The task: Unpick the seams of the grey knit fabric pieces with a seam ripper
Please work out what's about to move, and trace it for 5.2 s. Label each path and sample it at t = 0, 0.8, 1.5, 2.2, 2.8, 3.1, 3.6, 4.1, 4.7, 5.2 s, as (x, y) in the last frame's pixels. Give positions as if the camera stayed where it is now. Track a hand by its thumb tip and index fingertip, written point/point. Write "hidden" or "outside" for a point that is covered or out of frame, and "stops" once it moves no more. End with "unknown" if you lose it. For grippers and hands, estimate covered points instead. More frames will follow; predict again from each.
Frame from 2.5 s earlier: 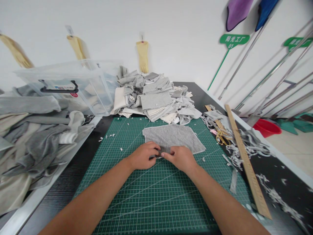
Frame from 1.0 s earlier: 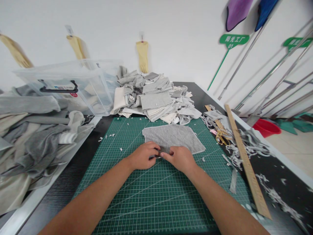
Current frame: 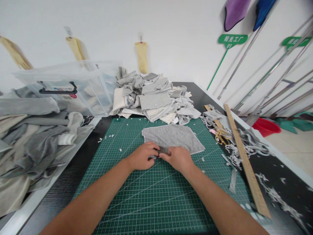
grey knit fabric piece with white edging: (173, 138) (173, 138) (173, 139) (173, 138) (173, 138) (175, 138) (177, 138) stops
seam ripper: (159, 157) (159, 157) (158, 157) (157, 157) (159, 156) (165, 155) (168, 154) (168, 161) (166, 156) (165, 156)
left hand: (152, 159)/(160, 159) (153, 159)/(160, 158) (153, 159)/(160, 159) (152, 158)/(160, 158) (153, 157)/(160, 157) (154, 157)/(161, 154) (157, 158)/(161, 157) (153, 152)/(160, 151) (155, 160)/(161, 161) (155, 160)/(162, 161)
right hand: (161, 154)/(169, 156) (162, 152)/(171, 156) (161, 153)/(170, 157) (160, 153)/(169, 156) (161, 152)/(171, 156) (166, 150)/(176, 155) (169, 149)/(178, 155) (167, 154)/(178, 160) (168, 150)/(178, 157) (167, 151)/(177, 157)

